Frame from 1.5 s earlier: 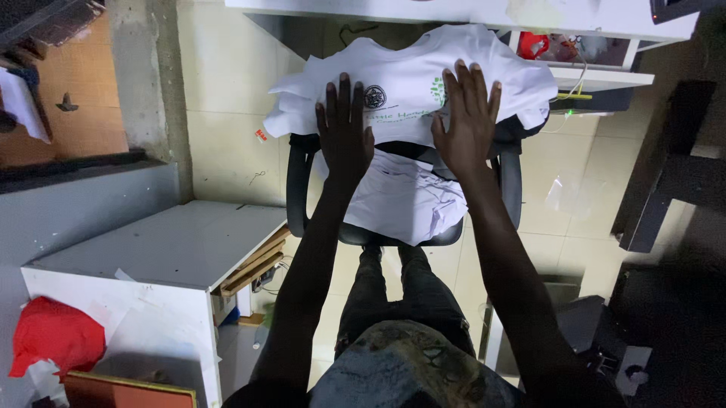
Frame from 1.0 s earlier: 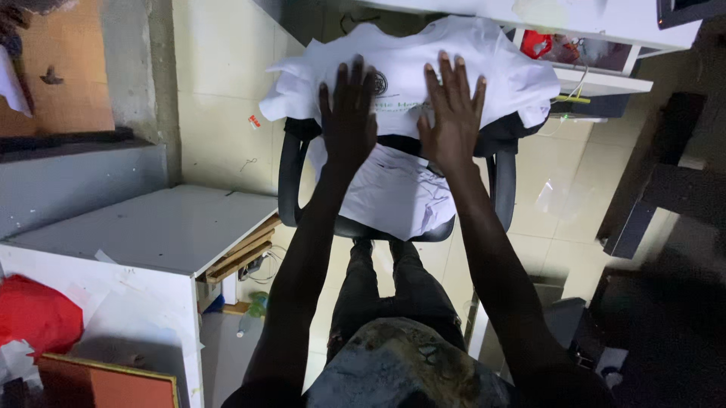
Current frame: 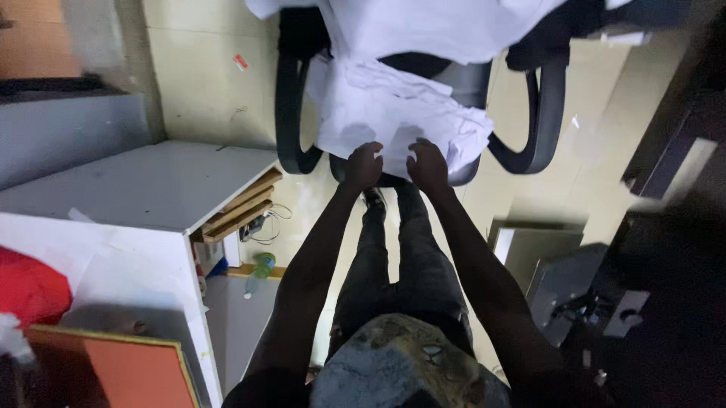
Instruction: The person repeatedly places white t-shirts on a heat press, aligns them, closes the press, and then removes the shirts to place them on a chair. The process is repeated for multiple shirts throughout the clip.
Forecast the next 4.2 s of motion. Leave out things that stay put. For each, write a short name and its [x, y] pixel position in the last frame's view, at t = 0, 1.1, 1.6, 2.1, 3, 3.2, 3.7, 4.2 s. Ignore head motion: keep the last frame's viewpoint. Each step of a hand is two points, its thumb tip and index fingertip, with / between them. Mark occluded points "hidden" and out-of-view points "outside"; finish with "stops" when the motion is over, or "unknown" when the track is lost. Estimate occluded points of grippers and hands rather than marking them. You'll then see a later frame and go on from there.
white printed t-shirt: [403, 122] [378, 145] [383, 176] [384, 151] [317, 236] [256, 301] [225, 373] [212, 319]
orange heat press mat: [113, 372] [113, 372] [113, 372] [113, 372] [113, 372] [113, 372] [113, 372] [182, 402]
left hand: [382, 155]/[382, 146] [370, 180]/[373, 183] [361, 193]/[355, 171] [379, 170]/[377, 147] [303, 276]/[289, 242] [242, 334]/[236, 319] outside outside
right hand: [405, 157]/[407, 147] [377, 191]/[377, 182] [351, 225]/[352, 228] [390, 184]/[393, 167] [342, 201]/[341, 201] [277, 271]/[274, 268] [178, 341]/[182, 339] [159, 335]/[169, 326]

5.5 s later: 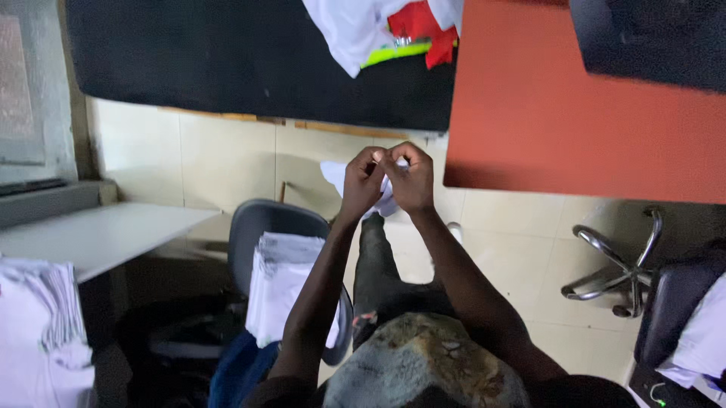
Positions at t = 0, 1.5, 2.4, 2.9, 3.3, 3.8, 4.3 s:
white printed t-shirt: [369, 185] [359, 55] [374, 150] [481, 323] [568, 387] outside outside
bundle of white printed t-shirts: [357, 25] [357, 25] [356, 62] [425, 223] [546, 295] [675, 352] outside
left hand: [386, 153]/[390, 154] outside [320, 69]/[323, 81] [378, 200]/[362, 200] [523, 273]/[467, 255] [679, 326]/[606, 285] outside
right hand: [381, 153]/[389, 161] outside [355, 102]/[371, 74] [464, 290]/[470, 240] [563, 349]/[573, 307] outside outside

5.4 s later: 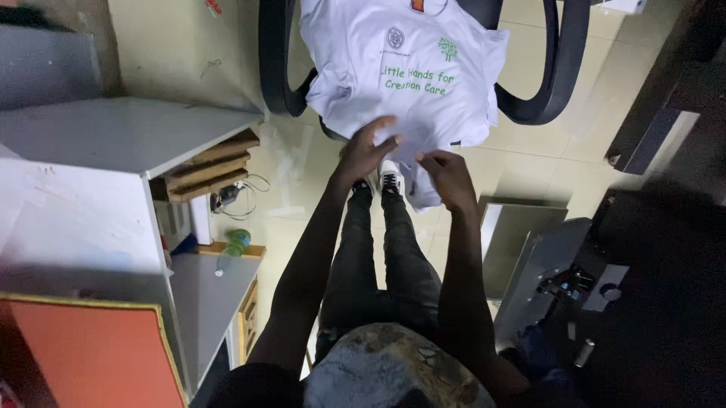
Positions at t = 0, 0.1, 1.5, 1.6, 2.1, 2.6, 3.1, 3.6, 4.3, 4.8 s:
white printed t-shirt: [422, 187] [413, 194] [211, 303] [219, 296] [209, 352] [220, 337] [235, 388] outside outside outside
orange heat press mat: [85, 357] [85, 357] [130, 407] outside outside outside outside stops
left hand: [402, 139]/[396, 118] [405, 172]/[409, 152] outside outside outside outside [246, 388]/[225, 388] outside outside outside
right hand: [415, 157]/[417, 160] [401, 160]/[399, 157] [150, 303]/[175, 299] [156, 298]/[186, 283] [142, 371]/[161, 357] [158, 346]/[171, 339] outside/[216, 407] outside [195, 388]/[184, 388] outside/[140, 407]

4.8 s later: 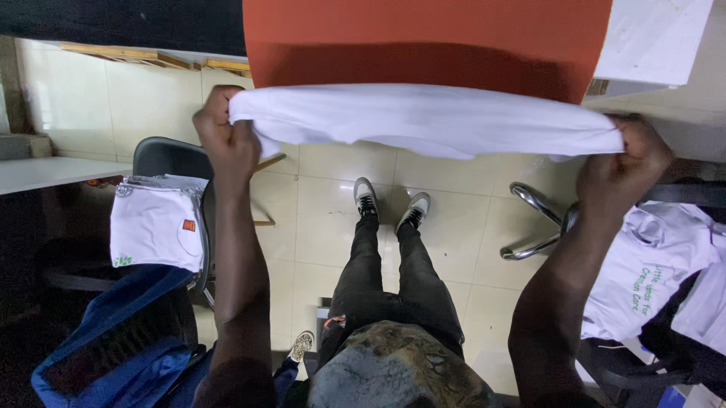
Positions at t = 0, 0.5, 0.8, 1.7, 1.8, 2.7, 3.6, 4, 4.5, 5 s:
white printed t-shirt: [420, 119] [439, 90] [442, 99] [435, 74] [436, 55] [434, 44] [434, 44] [434, 34] outside [435, 10]
orange heat press mat: [422, 43] [422, 43] [422, 43] [422, 43] [422, 43] [422, 43] [432, 32] [441, 14] outside outside
left hand: [242, 117]/[253, 106] [226, 88]/[235, 74] [246, 86]/[246, 61] [262, 64]/[241, 32] [262, 38]/[242, 6] [313, 35]/[299, 43] [315, 91]/[287, 98] [302, 82]/[298, 89] [330, 57]/[310, 53] [315, 55]/[312, 59]
right hand: [606, 124]/[600, 128] [657, 98]/[656, 130] [642, 118]/[666, 120] [605, 85]/[635, 60] [604, 60]/[639, 28] [551, 76]/[597, 68] [538, 106]/[572, 107] [548, 96]/[575, 95] [514, 60]/[542, 64] [530, 64]/[530, 69]

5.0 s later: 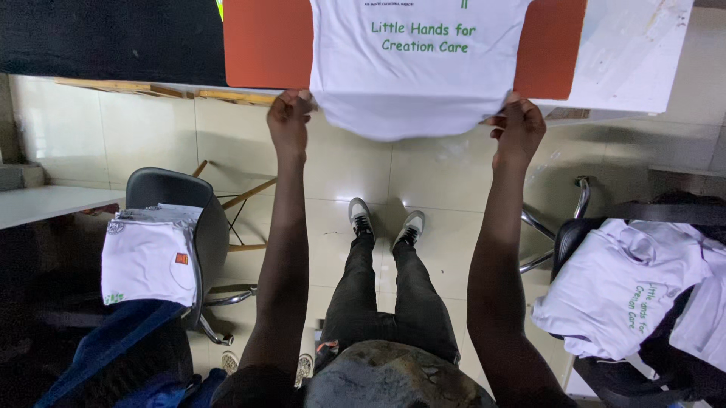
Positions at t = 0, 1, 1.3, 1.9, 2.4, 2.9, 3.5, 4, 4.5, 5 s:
white printed t-shirt: [417, 51] [421, 43] [419, 44] [391, 98] stops
left hand: [302, 95]/[298, 99] [297, 87]/[288, 94] [322, 97]/[318, 103] [325, 66]/[333, 58] unknown
right hand: [512, 99]/[512, 105] [507, 94]/[511, 100] [504, 104]/[509, 102] [485, 17]/outside unknown

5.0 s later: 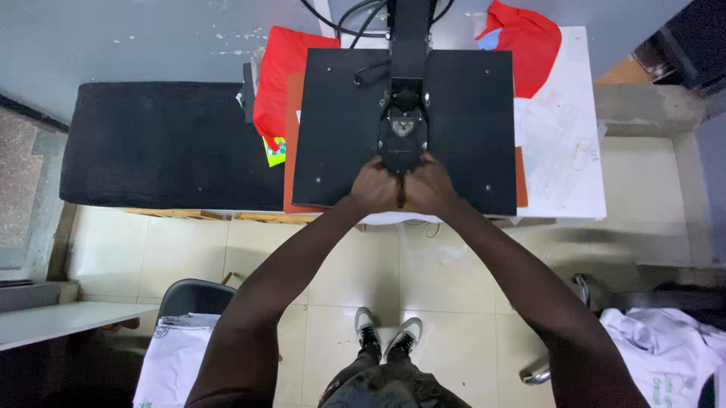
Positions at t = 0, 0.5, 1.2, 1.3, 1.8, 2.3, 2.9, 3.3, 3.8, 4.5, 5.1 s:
black heat press lid with handle: [404, 130] [404, 129] [403, 133] [405, 133] [401, 127] [406, 136] [405, 134] [400, 124] [394, 131] [396, 93] [404, 89]
left hand: [396, 187]/[393, 190] [398, 186]/[394, 187] [401, 191]/[404, 161] [407, 203]/[408, 151] [398, 147]/[371, 115] [400, 103]/[391, 128] [398, 99]/[396, 113] [399, 110]/[393, 92] [398, 77]/[402, 59] outside outside
right hand: [396, 198]/[409, 190] [391, 187]/[409, 195] [398, 194]/[407, 190] [389, 197]/[398, 186] [404, 135]/[427, 125] [411, 102]/[419, 131] [405, 127]/[414, 125] [412, 97]/[418, 94] [409, 60]/[427, 64] outside outside

